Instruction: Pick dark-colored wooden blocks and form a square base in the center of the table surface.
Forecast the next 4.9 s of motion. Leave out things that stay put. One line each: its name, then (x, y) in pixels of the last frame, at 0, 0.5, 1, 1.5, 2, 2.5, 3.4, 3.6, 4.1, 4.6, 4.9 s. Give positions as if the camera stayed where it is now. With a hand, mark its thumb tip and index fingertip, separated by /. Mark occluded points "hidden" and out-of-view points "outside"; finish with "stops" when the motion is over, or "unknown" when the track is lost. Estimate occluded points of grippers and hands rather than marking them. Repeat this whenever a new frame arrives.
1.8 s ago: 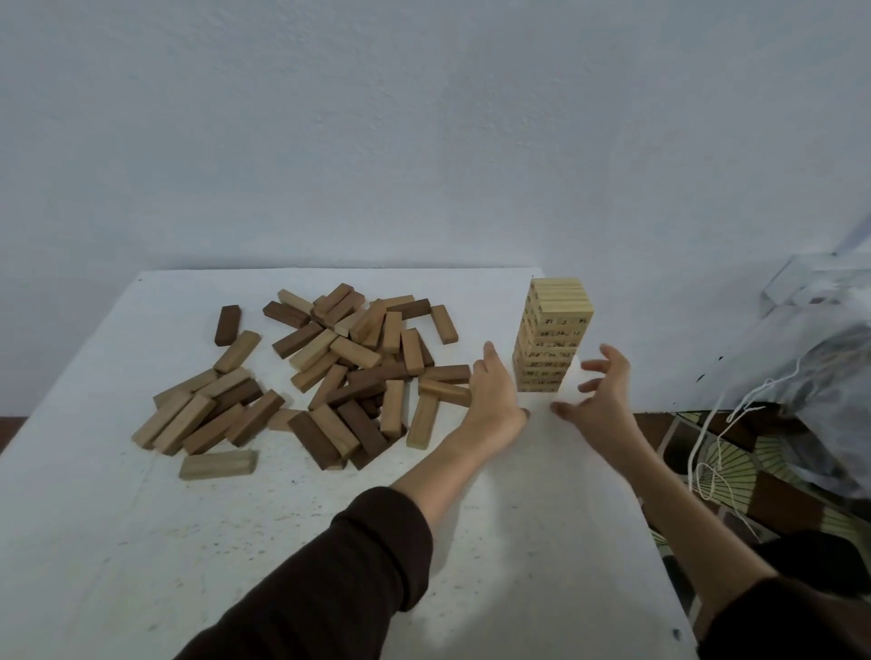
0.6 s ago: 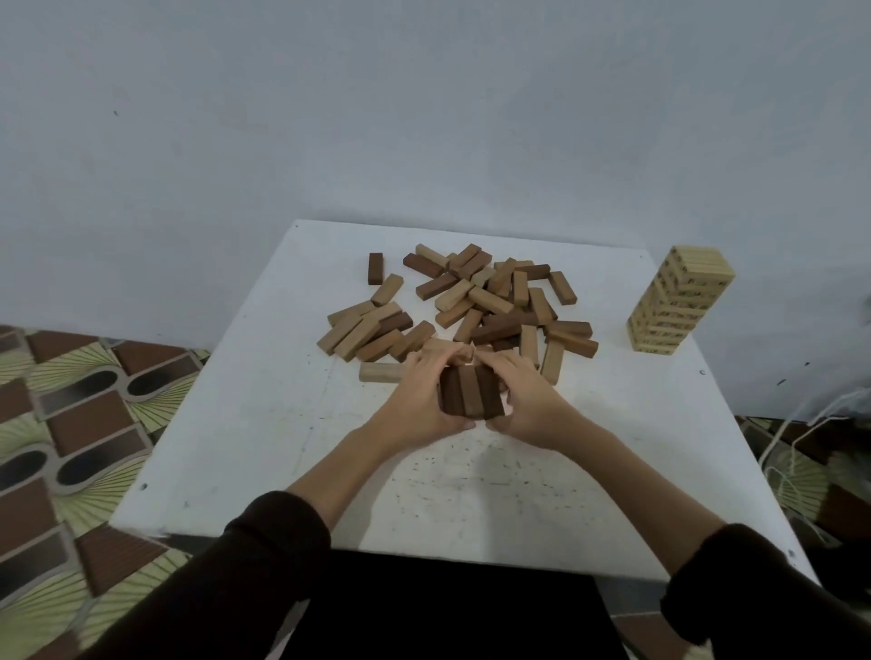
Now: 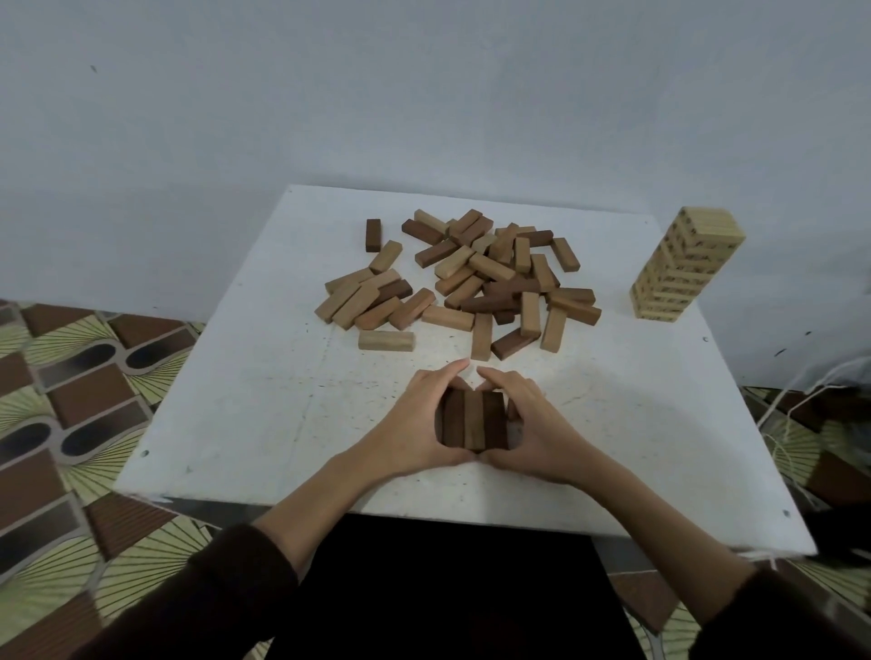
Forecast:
set of three tan wooden blocks: (370, 309) (370, 309) (366, 309) (380, 306) (370, 356) (371, 355) (372, 356) (375, 355) (473, 398) (476, 410) (475, 413)
left hand: (483, 449)/(470, 354) (484, 444)/(457, 350) (379, 323)/(359, 298) (387, 323)/(372, 301) (378, 381)/(377, 335) (370, 385)/(355, 314) (369, 389)/(350, 312) (369, 384)/(352, 306) (464, 433)/(464, 340) (474, 461)/(477, 355) (472, 454)/(475, 355)
right hand: (472, 449)/(473, 367) (470, 453)/(475, 358) (406, 332)/(368, 324) (449, 318)/(435, 317) (392, 376)/(385, 329) (383, 381)/(374, 311) (387, 383)/(376, 312) (390, 380)/(379, 310) (487, 431)/(476, 351) (477, 460)/(474, 353) (473, 454)/(469, 353)

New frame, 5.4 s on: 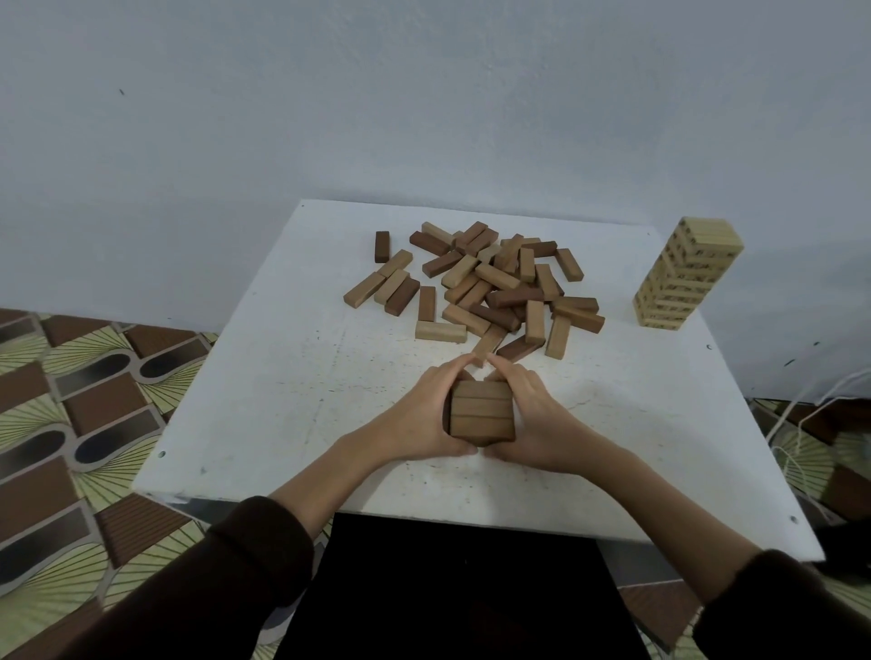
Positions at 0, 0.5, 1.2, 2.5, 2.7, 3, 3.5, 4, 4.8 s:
set of three wooden blocks (brown, pale, brown): hidden (442, 334) (442, 334) (447, 331) (443, 328) (428, 326) (419, 337) (427, 339) (455, 331)
left hand: (480, 448)/(480, 353) (491, 449)/(444, 360) (485, 447)/(442, 364) (437, 338)/(438, 317) (431, 336)/(424, 335) (428, 344)/(422, 324) (424, 370)/(417, 321) (430, 368)/(430, 314) (460, 359)/(450, 285)
right hand: (480, 449)/(480, 353) (475, 449)/(514, 369) (475, 444)/(515, 372) (476, 349)/(466, 348) (463, 358)/(448, 323) (453, 340)/(450, 318) (441, 357)/(430, 324) (431, 369)/(426, 313) (454, 359)/(451, 292)

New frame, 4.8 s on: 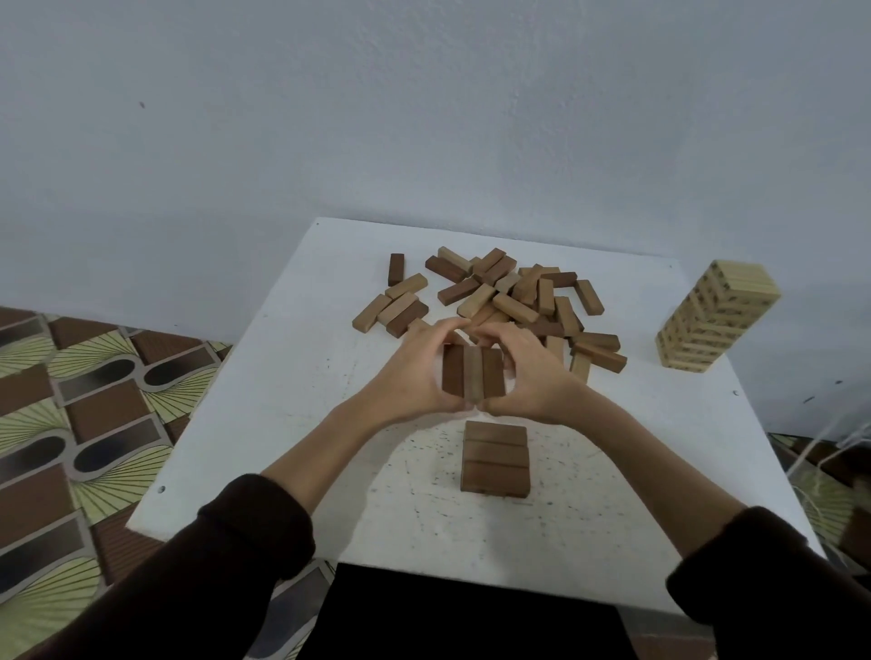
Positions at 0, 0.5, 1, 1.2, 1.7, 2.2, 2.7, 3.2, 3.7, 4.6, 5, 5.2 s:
set of three wooden blocks (brown, pale, brown): (474, 372) (503, 448) (502, 454) stops
set of three wooden blocks (tan, dark, tan): hidden (411, 326) (411, 326) (411, 326) (411, 326) (411, 326) (411, 326) (411, 326) (411, 326) (413, 315) (422, 345) (429, 346)
left hand: (478, 401)/(469, 321) (500, 485)/(498, 384) (497, 494)/(495, 388) (496, 494)/(495, 386) (497, 489)/(493, 386) (508, 500)/(483, 384) (516, 506)/(464, 398) (507, 504)/(465, 399) (504, 509)/(462, 402) (409, 328)/(412, 319) (446, 379)/(423, 345) (431, 372)/(425, 342)
right hand: (471, 401)/(470, 328) (493, 479)/(498, 400) (501, 494)/(506, 399) (498, 491)/(503, 398) (494, 487)/(501, 394) (487, 498)/(516, 382) (487, 503)/(535, 405) (487, 507)/(532, 407) (484, 511)/(530, 409) (447, 347)/(434, 348) (460, 347)/(433, 353) (455, 350)/(438, 336)

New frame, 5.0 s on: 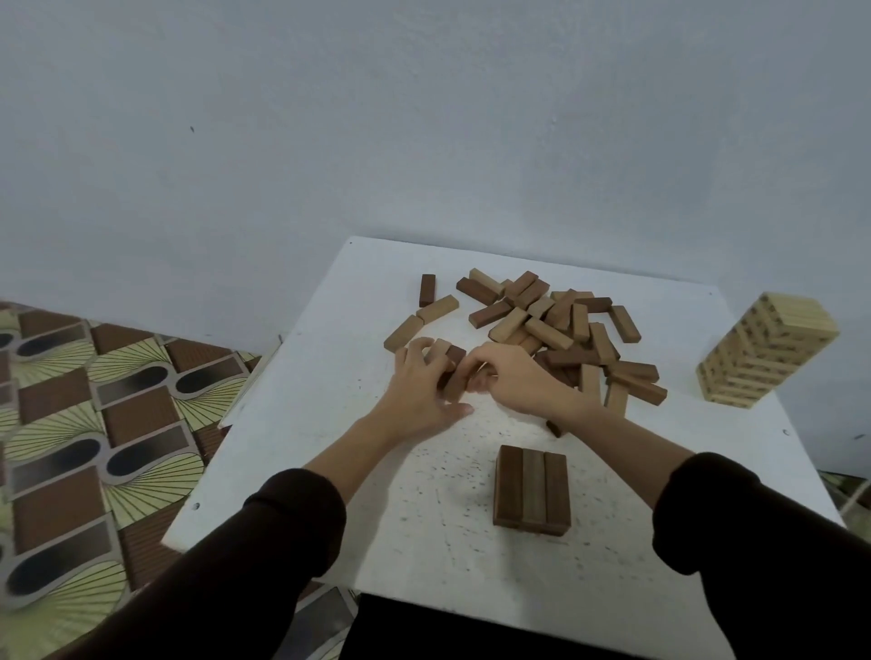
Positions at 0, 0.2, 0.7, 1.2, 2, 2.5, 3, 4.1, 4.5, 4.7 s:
set of three wooden blocks (tan, dark, tan): (455, 370) (462, 372) (459, 386) (459, 387) (538, 478) stops
left hand: (477, 405)/(454, 368) (461, 397)/(456, 366) (461, 415)/(437, 343) (458, 414)/(438, 343) (529, 513)/(521, 400) (539, 527)/(532, 409) (542, 531)/(508, 404) (547, 543)/(504, 419) (542, 546)/(499, 416) (535, 538)/(497, 400)
right hand: (492, 373)/(465, 378) (487, 375)/(470, 360) (476, 414)/(472, 352) (472, 415)/(463, 341) (547, 513)/(541, 418) (531, 527)/(534, 420) (517, 532)/(559, 412) (516, 521)/(564, 432) (503, 536)/(566, 431) (530, 533)/(574, 413)

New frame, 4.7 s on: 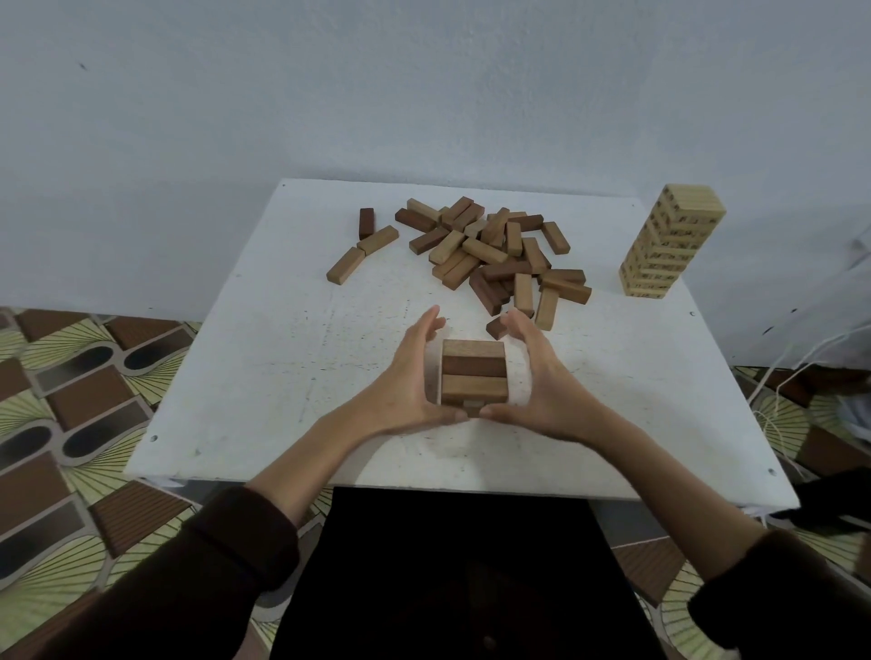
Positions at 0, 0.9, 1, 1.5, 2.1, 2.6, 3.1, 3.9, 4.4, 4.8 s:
set of three medium-brown wooden blocks: hidden hidden hidden hidden (454, 267) (447, 272) (414, 287) (414, 299) (447, 288) (476, 350)
left hand: (476, 417)/(435, 307) (472, 411)/(449, 301) (475, 417)/(444, 304) (476, 416)/(440, 321) (444, 409)/(413, 313) (359, 305)/(347, 251) (387, 307)/(383, 280) (418, 330)/(410, 260) (454, 320)/(441, 228) (484, 390)/(472, 281)
right hand: (470, 412)/(504, 307) (465, 413)/(469, 306) (464, 415)/(482, 303) (461, 407)/(503, 329) (516, 348)/(521, 302) (467, 273)/(444, 269) (444, 296)/(412, 289) (416, 327)/(414, 265) (448, 313)/(440, 237) (470, 381)/(467, 295)

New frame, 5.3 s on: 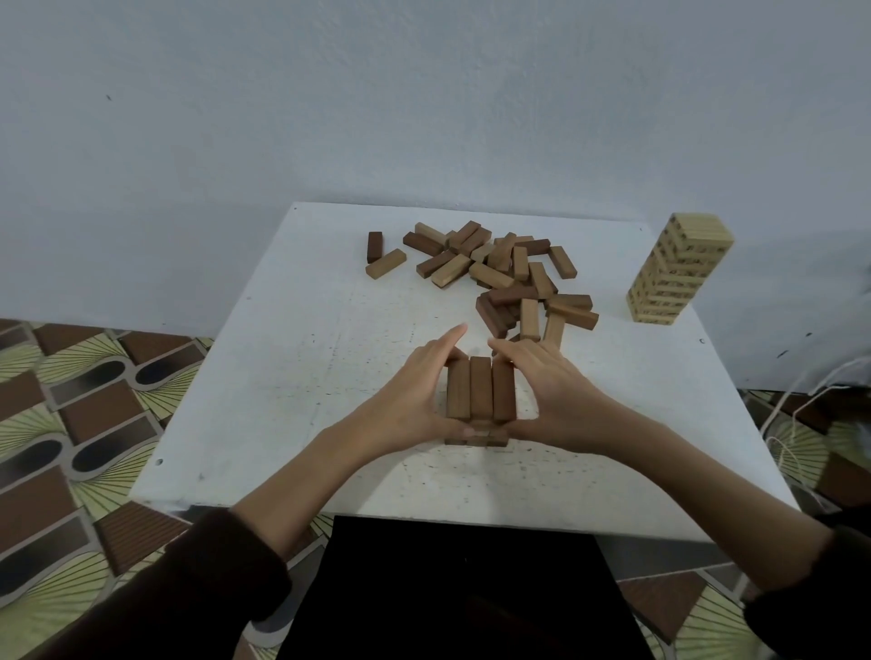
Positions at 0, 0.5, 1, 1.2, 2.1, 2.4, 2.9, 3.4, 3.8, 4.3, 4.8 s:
pair of dark brown wooden blocks: hidden hidden hidden hidden (487, 319) (487, 319) (487, 319) (487, 319) (471, 310) (459, 318) (436, 313)
dark brown wooden block: hidden hidden hidden hidden (512, 296) (512, 296) (512, 296) (503, 295) (497, 294) (496, 295) (473, 322)
left hand: (477, 430)/(464, 323) (485, 430)/(467, 323) (488, 427)/(457, 327) (487, 425)/(454, 324) (432, 358)/(451, 347) (434, 362)/(450, 349) (396, 334)/(423, 331) (419, 325)/(423, 317) (460, 337)/(465, 308) (477, 342)/(466, 312) (440, 336)/(436, 296)
right hand: (486, 426)/(485, 334) (476, 428)/(478, 337) (471, 431)/(489, 336) (469, 430)/(491, 335) (516, 359)/(495, 348) (517, 356)/(494, 349) (536, 332)/(533, 314) (483, 307)/(465, 314) (514, 314)/(487, 309) (498, 343)/(485, 333) (460, 308)/(466, 297)

